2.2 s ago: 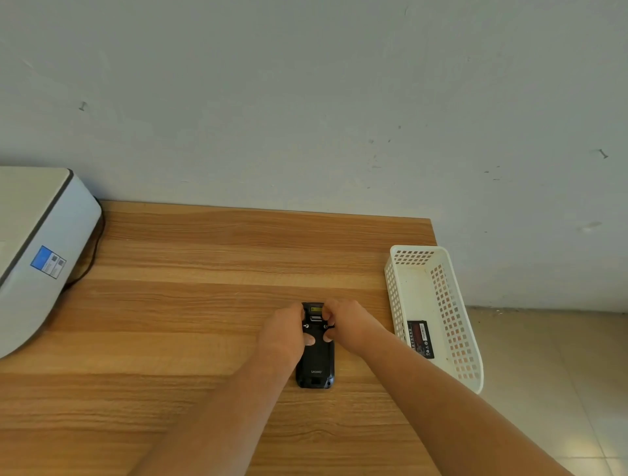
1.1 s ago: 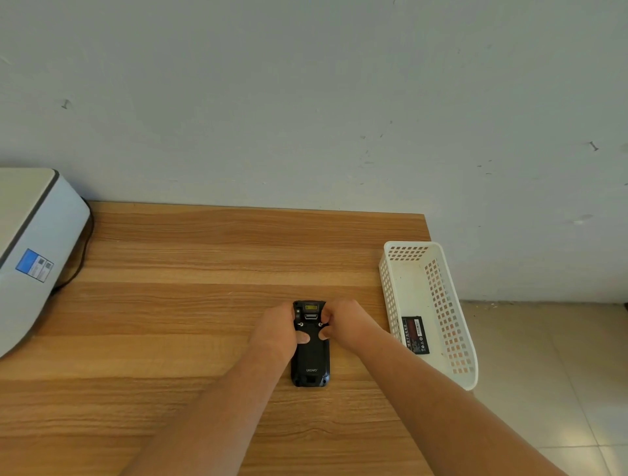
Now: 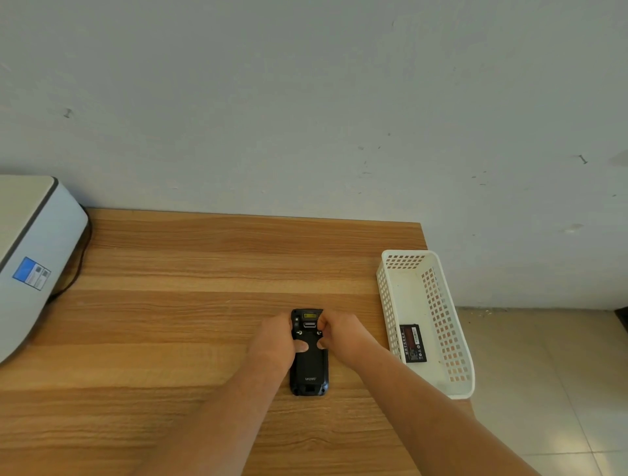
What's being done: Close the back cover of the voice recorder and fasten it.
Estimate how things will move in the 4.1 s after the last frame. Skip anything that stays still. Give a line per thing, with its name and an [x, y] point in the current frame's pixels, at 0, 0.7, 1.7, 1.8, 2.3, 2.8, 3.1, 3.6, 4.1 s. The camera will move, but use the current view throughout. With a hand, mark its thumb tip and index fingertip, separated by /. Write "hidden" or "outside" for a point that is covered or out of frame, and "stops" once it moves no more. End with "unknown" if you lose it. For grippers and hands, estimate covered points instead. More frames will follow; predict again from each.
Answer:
left hand: [304, 344]/[297, 323] [300, 337]/[291, 333] [301, 334]/[296, 330] [301, 332]/[297, 328] [301, 335]/[291, 333] [303, 338]/[290, 331] [304, 343]/[291, 335] [303, 354]/[291, 344] [304, 371]/[292, 354]
right hand: [321, 342]/[320, 328] [316, 343]/[326, 337] [320, 340]/[317, 321] [321, 340]/[318, 321] [315, 341]/[327, 331] [315, 340]/[328, 334] [315, 345]/[329, 337] [313, 359]/[327, 349] [315, 378]/[329, 365]

